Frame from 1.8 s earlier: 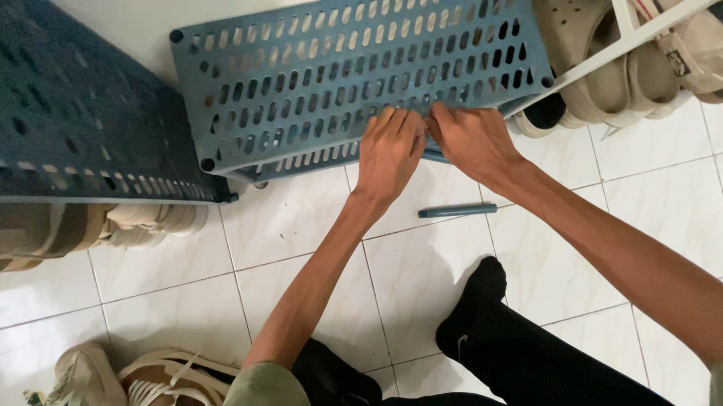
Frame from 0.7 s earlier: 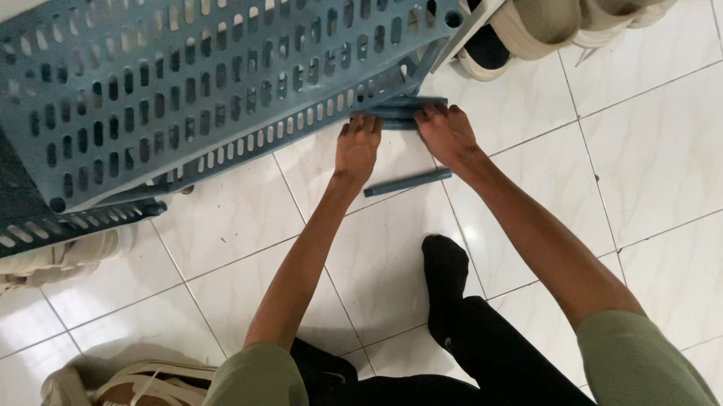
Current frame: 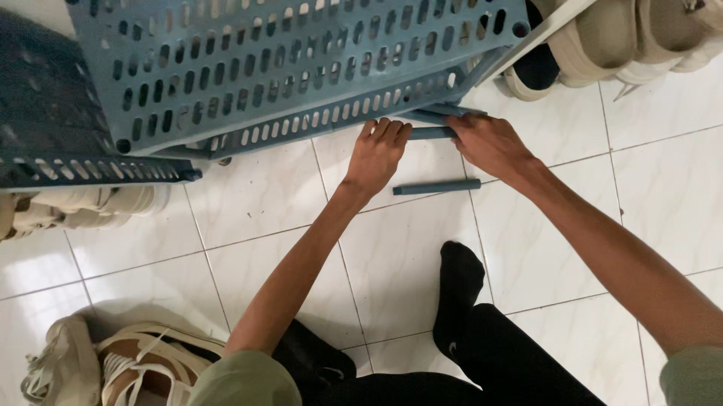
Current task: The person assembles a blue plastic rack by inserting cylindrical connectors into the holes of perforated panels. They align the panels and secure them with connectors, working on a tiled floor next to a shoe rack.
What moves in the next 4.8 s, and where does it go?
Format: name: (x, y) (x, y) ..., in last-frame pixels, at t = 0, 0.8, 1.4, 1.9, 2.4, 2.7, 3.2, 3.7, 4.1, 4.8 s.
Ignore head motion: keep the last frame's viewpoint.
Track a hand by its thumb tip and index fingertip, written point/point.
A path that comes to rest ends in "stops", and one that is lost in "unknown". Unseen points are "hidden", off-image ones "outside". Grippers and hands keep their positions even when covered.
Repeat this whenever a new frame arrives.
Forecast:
blue plastic connector tube: (427, 133) (212, 134) (26, 106) outside outside outside outside outside outside (10, 167)
left hand: (394, 143)/(403, 129) (196, 151)/(150, 119) (68, 186)/outside (78, 193)/(42, 178) (60, 192)/(49, 184) (55, 193)/(37, 185) (57, 193)/(36, 183) (67, 190)/(42, 180) (84, 184)/(42, 176) (114, 175)/(91, 174)
right hand: (458, 141)/(457, 128) (288, 132)/(280, 106) (125, 155)/(139, 138) (38, 176)/(34, 151) (29, 199)/(21, 172) (41, 197)/(40, 177) (38, 196)/(49, 176) (3, 197)/outside (5, 194)/outside (89, 171)/(82, 149)

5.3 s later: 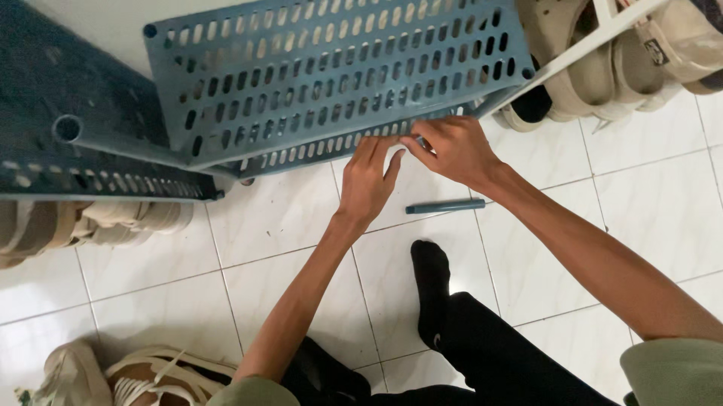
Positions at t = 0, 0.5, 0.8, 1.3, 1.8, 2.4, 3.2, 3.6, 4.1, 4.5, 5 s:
blue plastic connector tube: (438, 144) (438, 144) (437, 145) (435, 162) (424, 160) (320, 122) (160, 69) (141, 3) outside (96, 2) outside
left hand: (401, 155)/(396, 141) (431, 168)/(434, 146) (423, 166)/(430, 147) (418, 171)/(423, 153) (410, 171)/(413, 154) (315, 137)/(294, 116) (172, 96)/(142, 75) (172, 81)/(121, 61) (168, 82)/(114, 67) (169, 81)/(111, 57) (160, 79)/(110, 54)
right hand: (407, 141)/(423, 140) (463, 157)/(468, 148) (455, 162)/(457, 150) (463, 162)/(456, 156) (450, 164)/(449, 154) (361, 121)/(348, 97) (175, 64)/(144, 37) (131, 47)/(135, 28) (98, 33)/(95, 8) (97, 39)/(99, 17) (85, 35)/(69, 5)

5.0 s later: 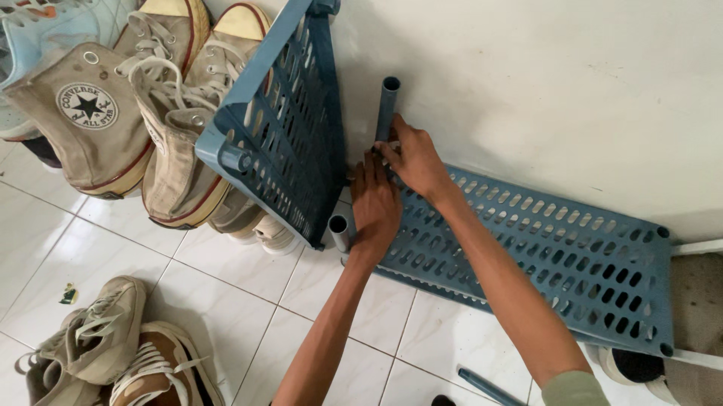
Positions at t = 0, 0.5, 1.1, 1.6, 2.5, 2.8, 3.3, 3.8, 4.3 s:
left hand: (391, 183)/(375, 152) (391, 182)/(375, 153) (389, 182)/(372, 152) (392, 183)/(375, 150) (393, 181)/(375, 153) (389, 183)/(375, 153) (394, 182)/(384, 155) (468, 240)/(469, 218) (574, 372)/(595, 355)
right hand: (379, 143)/(385, 122) (372, 140)/(381, 122) (375, 145)/(378, 126) (373, 145)/(386, 135) (373, 148)/(380, 135) (372, 149)/(384, 132) (394, 162)/(398, 147) (479, 256)/(484, 233) (579, 373)/(590, 363)

